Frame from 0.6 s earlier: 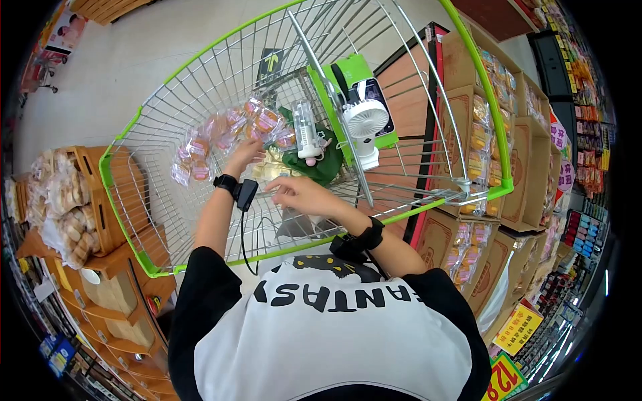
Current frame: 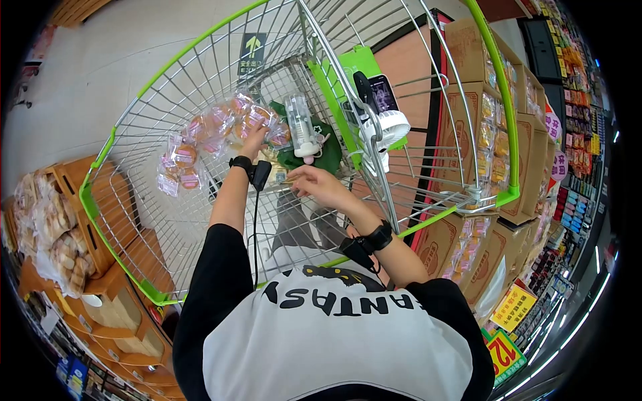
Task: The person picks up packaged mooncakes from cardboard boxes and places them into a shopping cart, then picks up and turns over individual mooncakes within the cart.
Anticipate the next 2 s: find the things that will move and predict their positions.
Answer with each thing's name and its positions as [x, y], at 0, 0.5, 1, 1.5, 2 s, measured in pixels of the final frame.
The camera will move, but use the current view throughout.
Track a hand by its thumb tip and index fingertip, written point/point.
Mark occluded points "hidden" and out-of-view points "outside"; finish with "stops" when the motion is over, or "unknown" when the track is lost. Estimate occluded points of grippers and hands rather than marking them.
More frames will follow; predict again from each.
mooncake in clear wrapper with pink label: [255, 119] [250, 124] [254, 137] [272, 201] [423, 288]
left hand: [268, 125]/[264, 117] [260, 118]/[263, 114] [253, 138]/[257, 136] [261, 233]/[266, 218] [432, 306]/[457, 258]
right hand: [297, 181]/[290, 176] [296, 179]/[289, 174] [289, 181]/[286, 175] [305, 249]/[293, 229] [451, 262]/[427, 264]

